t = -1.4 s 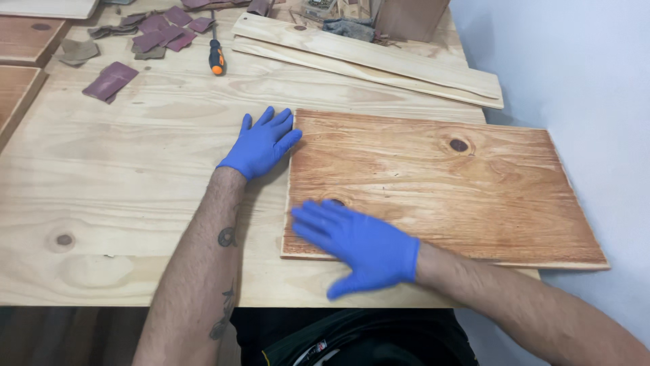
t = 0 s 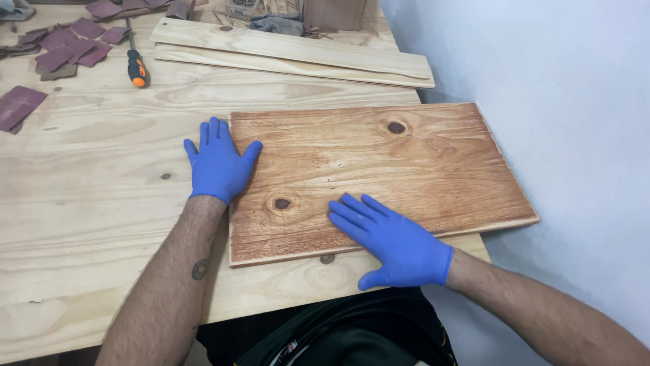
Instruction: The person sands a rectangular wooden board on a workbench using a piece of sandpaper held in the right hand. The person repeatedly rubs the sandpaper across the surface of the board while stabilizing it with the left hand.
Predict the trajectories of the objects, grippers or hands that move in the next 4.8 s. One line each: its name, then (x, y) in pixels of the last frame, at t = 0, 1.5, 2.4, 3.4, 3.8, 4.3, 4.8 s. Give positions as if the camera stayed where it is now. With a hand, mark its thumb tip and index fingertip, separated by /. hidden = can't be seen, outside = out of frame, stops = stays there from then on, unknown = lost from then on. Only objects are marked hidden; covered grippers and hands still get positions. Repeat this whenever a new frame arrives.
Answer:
maroon sandpaper piece: hidden hidden hidden hidden (394, 200) (423, 226) (371, 174)
left hand: (260, 137)/(225, 122) (257, 146)/(221, 126) (256, 148)/(221, 130) (285, 158)/(268, 124) (388, 285)/(408, 228) (425, 314)/(436, 250) (374, 230)/(375, 184)
right hand: (354, 296)/(329, 219) (417, 244)/(410, 183) (448, 244)/(485, 200) (371, 224)/(393, 174) (450, 209)/(463, 179) (445, 216)/(457, 180) (436, 220)/(450, 185)

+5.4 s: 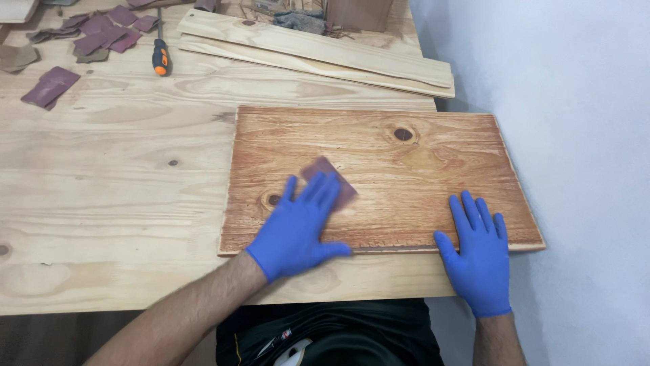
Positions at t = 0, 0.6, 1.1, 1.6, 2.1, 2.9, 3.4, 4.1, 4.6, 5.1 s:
maroon sandpaper piece: (329, 183) (328, 225) (265, 195) (265, 221) (240, 220) (249, 146) (263, 114) (395, 179) (388, 175) (374, 148)
left hand: (352, 254)/(341, 187) (349, 306)/(345, 235) (318, 251)/(278, 190) (316, 302)/(280, 223) (291, 269)/(252, 217) (300, 187)/(263, 148) (313, 153)/(293, 116) (399, 213)/(402, 186) (383, 202)/(396, 163) (285, 127)/(256, 100)
right hand: (439, 234)/(454, 197) (436, 237)/(450, 198) (438, 238)/(451, 199) (439, 238)/(451, 200) (439, 238)/(451, 199) (434, 237)/(448, 198) (426, 241)/(443, 196) (422, 240)/(442, 199) (414, 235)/(442, 194) (368, 127)/(389, 97)

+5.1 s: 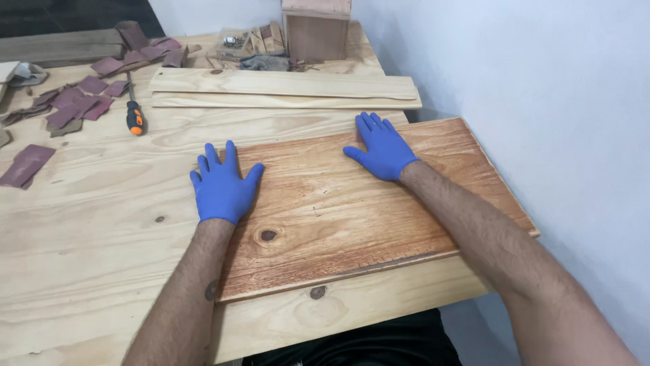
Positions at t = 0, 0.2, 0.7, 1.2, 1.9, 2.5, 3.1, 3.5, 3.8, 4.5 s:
maroon sandpaper piece: (351, 169) (344, 160) (351, 188) (358, 219) (401, 196) (429, 217) (499, 211) (477, 211) (449, 131) (454, 144)
right hand: (342, 149)/(357, 118) (319, 206)/(331, 153) (373, 150)/(387, 118) (348, 279)/(340, 215) (384, 241)/(384, 186) (404, 263)/(415, 198) (454, 240)/(484, 194) (446, 245)/(466, 192) (427, 153)/(438, 121) (426, 171)/(441, 132)

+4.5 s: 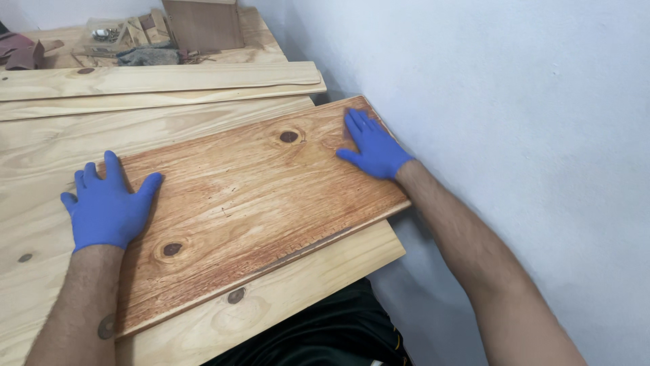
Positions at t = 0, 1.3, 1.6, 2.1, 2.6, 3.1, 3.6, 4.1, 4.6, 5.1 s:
maroon sandpaper piece: (357, 121) (277, 213) (330, 116) (253, 198) (233, 219) (279, 138) (292, 121) (226, 181) (175, 260) (186, 236)
left hand: (158, 175)/(109, 155) (156, 172)/(110, 150) (153, 169)/(109, 150) (152, 165)/(109, 148) (150, 165)/(107, 147) (151, 166)/(108, 148) (150, 166)/(107, 149) (150, 166)/(109, 149) (142, 165)/(98, 147) (138, 165)/(98, 149)
right hand: (337, 151)/(346, 112) (278, 290)/(260, 207) (308, 142)/(318, 108) (258, 258)/(235, 195) (244, 301)/(214, 221) (260, 180)/(265, 135) (277, 147)/(285, 111) (225, 229)/(206, 176) (206, 315)/(167, 265) (208, 299)/(169, 243)

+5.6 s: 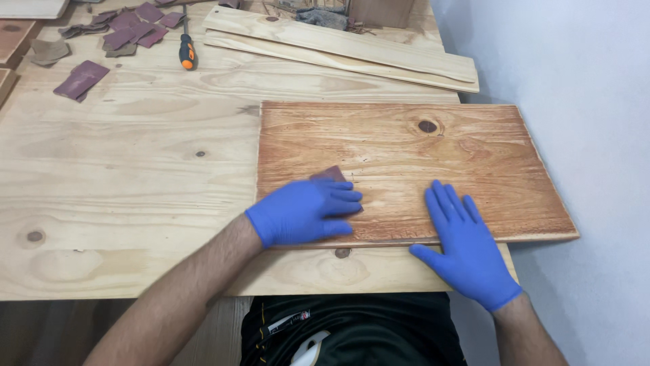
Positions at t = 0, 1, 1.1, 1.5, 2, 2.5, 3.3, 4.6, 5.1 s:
maroon sandpaper piece: (336, 189) (381, 155) (351, 136) (359, 174) (329, 169) (346, 195) (281, 173) (353, 212) (356, 199)
left hand: (358, 229)/(365, 212) (397, 214)/(412, 168) (378, 188)/(385, 142) (386, 236)/(389, 181) (380, 221)/(359, 164) (399, 259)/(372, 187) (338, 202)/(303, 155) (386, 299)/(382, 218) (386, 275)/(387, 209)
right hand: (409, 251)/(425, 194) (418, 245)/(437, 197) stops

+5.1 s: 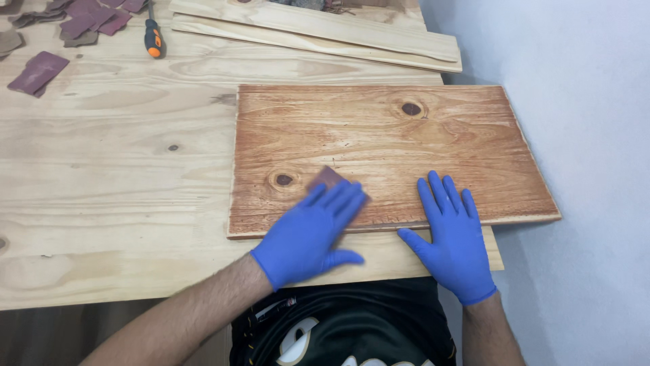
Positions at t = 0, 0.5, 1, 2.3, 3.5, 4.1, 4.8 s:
maroon sandpaper piece: (334, 188) (368, 182) (349, 180) (331, 204) (341, 198) (348, 192) (426, 111)
left hand: (368, 264)/(366, 197) (385, 244)/(393, 194) (287, 129)/(260, 98) unknown
right hand: (401, 231)/(419, 180) (402, 226)/(417, 182) (342, 241)/(346, 185) (348, 224)/(337, 217) (359, 218)/(347, 214) (364, 216)/(354, 209) (394, 145)/(414, 101)

